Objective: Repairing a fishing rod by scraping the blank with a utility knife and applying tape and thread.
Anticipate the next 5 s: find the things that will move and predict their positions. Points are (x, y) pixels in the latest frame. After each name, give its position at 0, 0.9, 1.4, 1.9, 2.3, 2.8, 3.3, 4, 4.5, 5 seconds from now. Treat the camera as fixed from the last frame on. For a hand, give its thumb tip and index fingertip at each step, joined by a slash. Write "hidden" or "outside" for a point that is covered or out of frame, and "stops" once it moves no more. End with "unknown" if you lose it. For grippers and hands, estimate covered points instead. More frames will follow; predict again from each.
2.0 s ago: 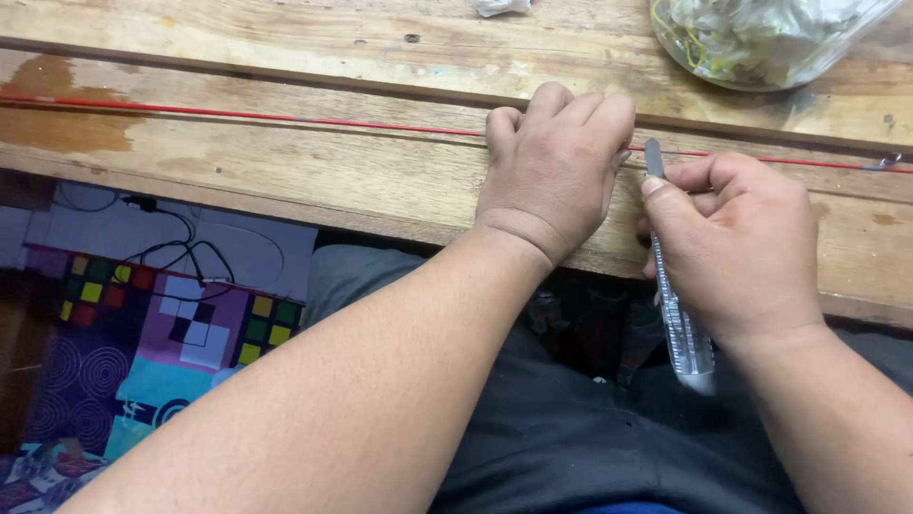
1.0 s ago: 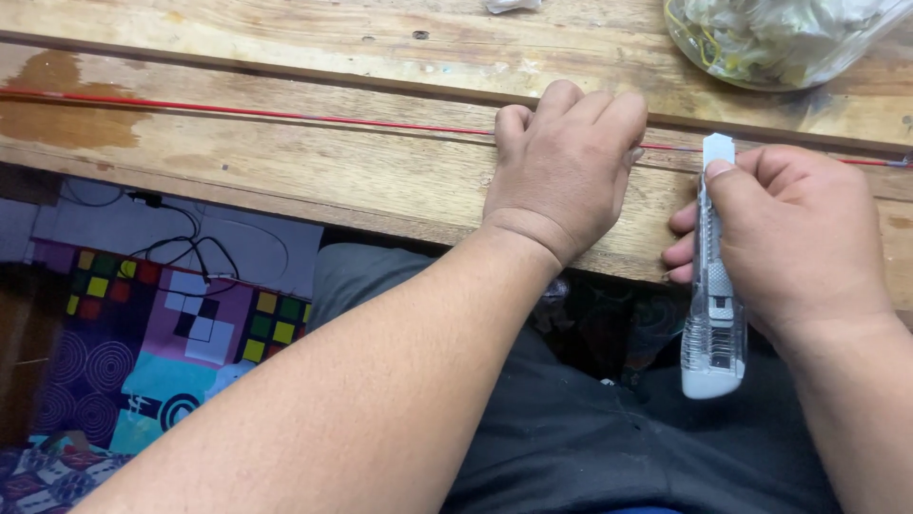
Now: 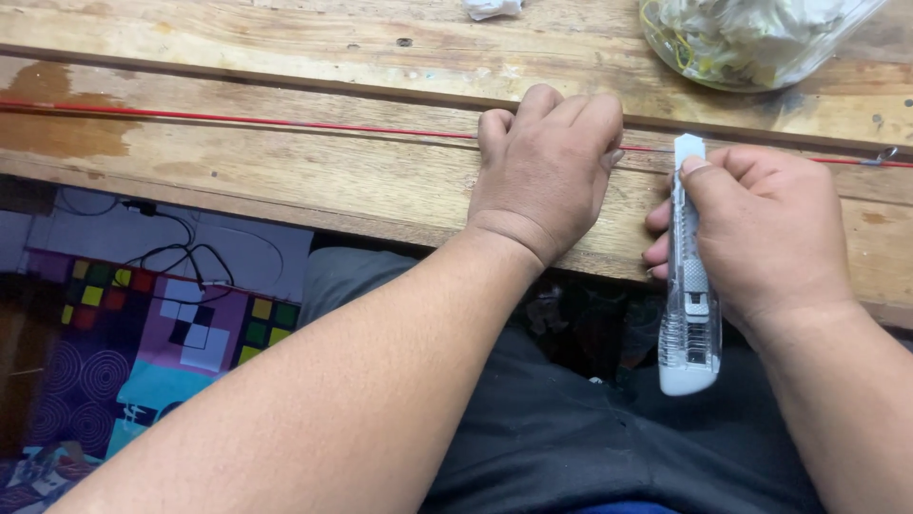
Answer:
right hand: (696, 159)/(672, 180) (687, 163)/(666, 186) (672, 169)/(650, 196) (675, 165)/(652, 190) (675, 166)/(652, 188) (678, 167)/(655, 195) (672, 167)/(650, 195) (676, 172)/(653, 195) (685, 169)/(666, 189) (678, 168)/(658, 188)

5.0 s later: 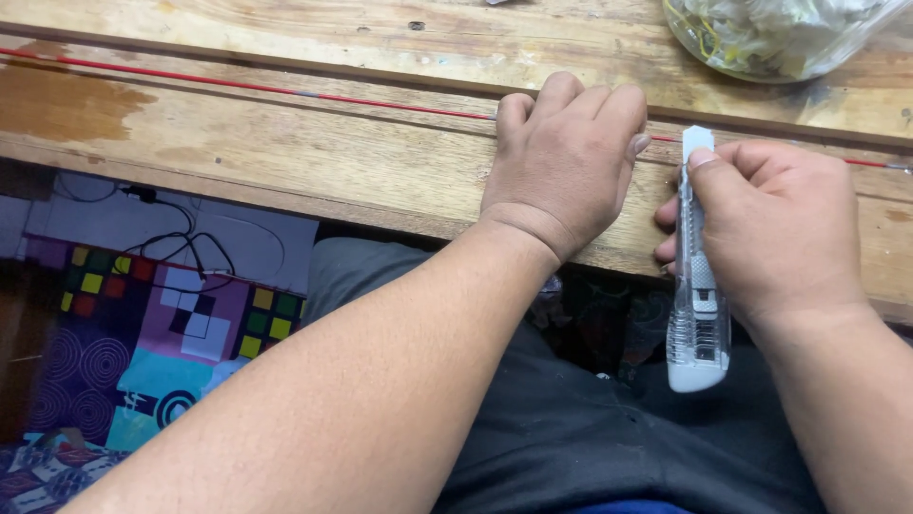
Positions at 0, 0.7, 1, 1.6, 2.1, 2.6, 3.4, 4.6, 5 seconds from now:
clear plastic utility knife: (698, 263) (710, 284) (687, 278) (683, 269) (684, 267) (685, 271) (685, 264) stops
right hand: (703, 155)/(680, 176) (681, 199)/(683, 176) (662, 193)/(673, 176) (665, 178)/(673, 183) (658, 179)/(669, 175) (662, 180)/(672, 182) (668, 175)/(684, 178) (672, 174)/(688, 187) (677, 177)/(687, 179)

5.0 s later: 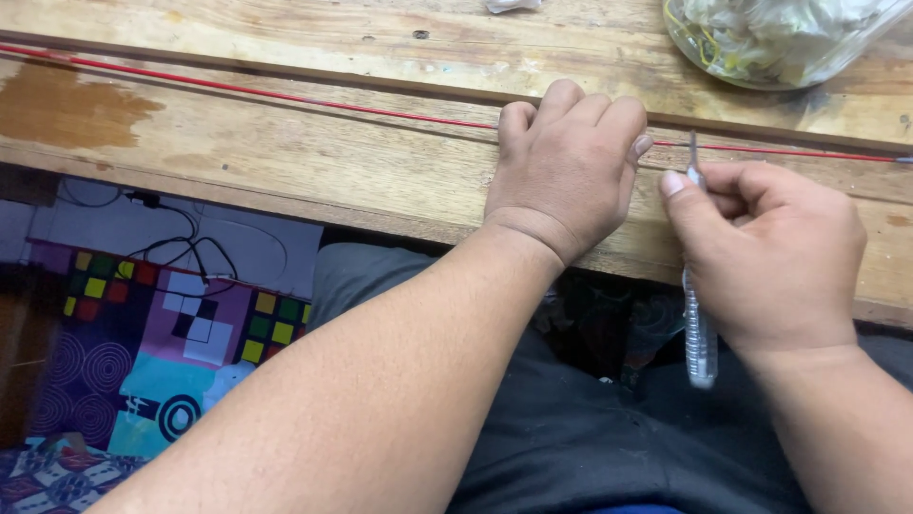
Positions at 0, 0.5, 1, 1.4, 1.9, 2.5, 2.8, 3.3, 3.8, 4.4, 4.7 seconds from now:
red fishing rod: (442, 120) (440, 119) (440, 118) (440, 118) (440, 116) (445, 89) (442, 83) (434, 81) (538, 89) (583, 93) (486, 93)
clear plastic utility knife: (695, 271) (715, 267) (721, 265) (718, 267) (718, 265) (823, 198) (874, 195) outside stops
crumpled white tissue: (514, 4) (514, 4) (514, 4) (514, 4) (514, 4) (514, 4) (514, 4) (514, 4) outside outside (715, 130)
left hand: (637, 136)/(626, 131) (634, 136)/(627, 128) (632, 133)/(626, 132) (629, 135)/(626, 140) (631, 132)/(625, 134) (638, 106)/(634, 102) (645, 102)/(640, 92) (649, 88)/(638, 93) outside outside (685, 121)/(694, 106)
right hand: (681, 185)/(690, 187) (723, 175)/(697, 188) (722, 173)/(693, 188) (713, 171)/(685, 192) (711, 169)/(683, 187) (782, 210)/(783, 154) (809, 195)/(852, 126) outside outside outside outside

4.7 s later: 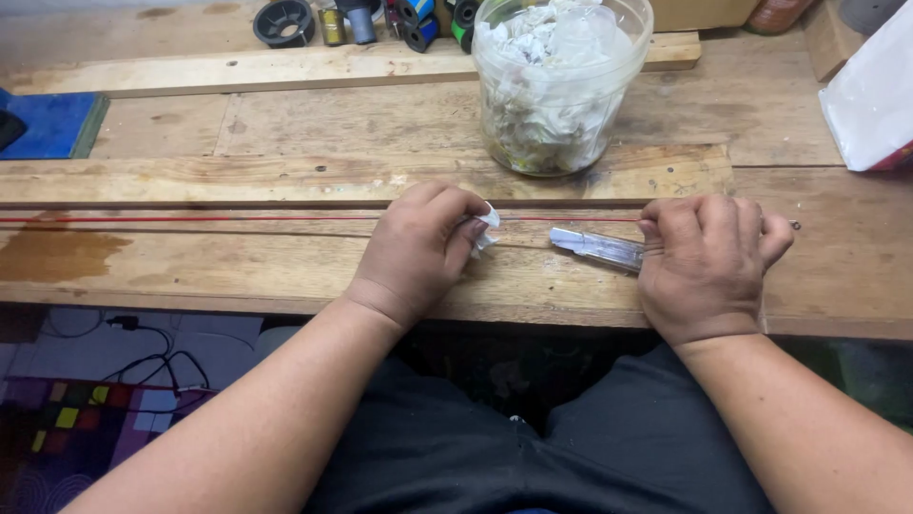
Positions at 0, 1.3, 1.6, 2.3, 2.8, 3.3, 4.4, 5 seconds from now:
red fishing rod: (374, 218) (329, 216) (328, 194) (292, 204) (333, 241) (308, 224) (282, 225) (428, 243)
crumpled white tissue: (485, 228) (467, 214) (505, 186) (471, 193) (583, 225) (492, 218) (411, 169) outside
left hand: (478, 225)/(480, 216) (447, 211)/(439, 207) (482, 181)/(469, 182) (436, 189)/(431, 188) (549, 227)/(539, 220) (460, 218)/(457, 216) (380, 161)/(391, 170) outside
right hand: (654, 211)/(653, 215) (677, 198)/(670, 209) (684, 176)/(666, 187) (737, 162)/(726, 178) (657, 221)/(646, 227) (755, 218)/(741, 223) (682, 236)/(681, 237) (669, 250)/(671, 244)

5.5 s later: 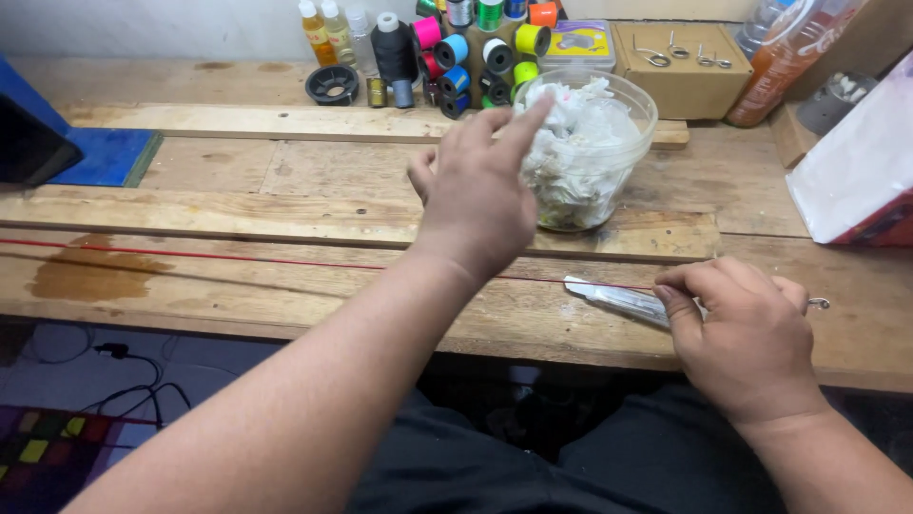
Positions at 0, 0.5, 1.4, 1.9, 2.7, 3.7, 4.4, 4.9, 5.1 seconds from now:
red fishing rod: (378, 267) (391, 256) (346, 226) (356, 237) (350, 253) (351, 275) (379, 285) (468, 293) (422, 298)
left hand: (505, 185)/(548, 98) (561, 265)/(548, 269) (488, 232)/(488, 237) (504, 243)/(492, 241) (486, 262)/(470, 257) (491, 289)/(477, 281) (535, 305)/(517, 297) (452, 301)/(441, 295) (399, 303)/(397, 299)
right hand: (665, 290)/(666, 292) (664, 273)/(663, 265) (768, 227)/(768, 232) (753, 246)/(746, 245) (753, 266)/(740, 269) (723, 318)/(716, 319) (711, 323)/(706, 313) (743, 337)/(732, 324) (781, 359)/(769, 354)

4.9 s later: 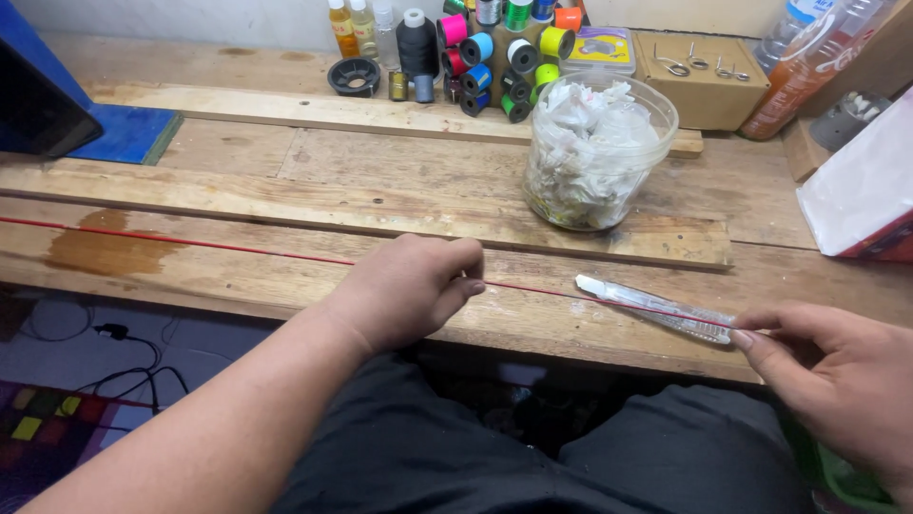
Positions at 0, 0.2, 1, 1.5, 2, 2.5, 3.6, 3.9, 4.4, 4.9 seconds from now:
red fishing rod: (488, 283) (441, 286) (436, 258) (442, 269) (414, 313) (422, 307) (359, 262) (340, 250) (347, 239) (375, 233)
left hand: (474, 288)/(463, 282) (422, 287)/(419, 284) (393, 244)/(384, 246) (407, 255)/(399, 255) (327, 289)/(325, 286) (346, 295)/(347, 291) (487, 287)/(476, 284) (537, 280)/(526, 284) (547, 266)/(529, 267) (546, 249)/(529, 246)
right hand: (752, 340)/(741, 328) (786, 366)/(774, 361) (836, 420)/(828, 413) (865, 439)/(853, 430) (816, 440)/(808, 434) (800, 420)/(793, 418) (682, 325)/(689, 329) (614, 299)/(620, 304) (649, 288)/(642, 286) (705, 267)/(722, 227)

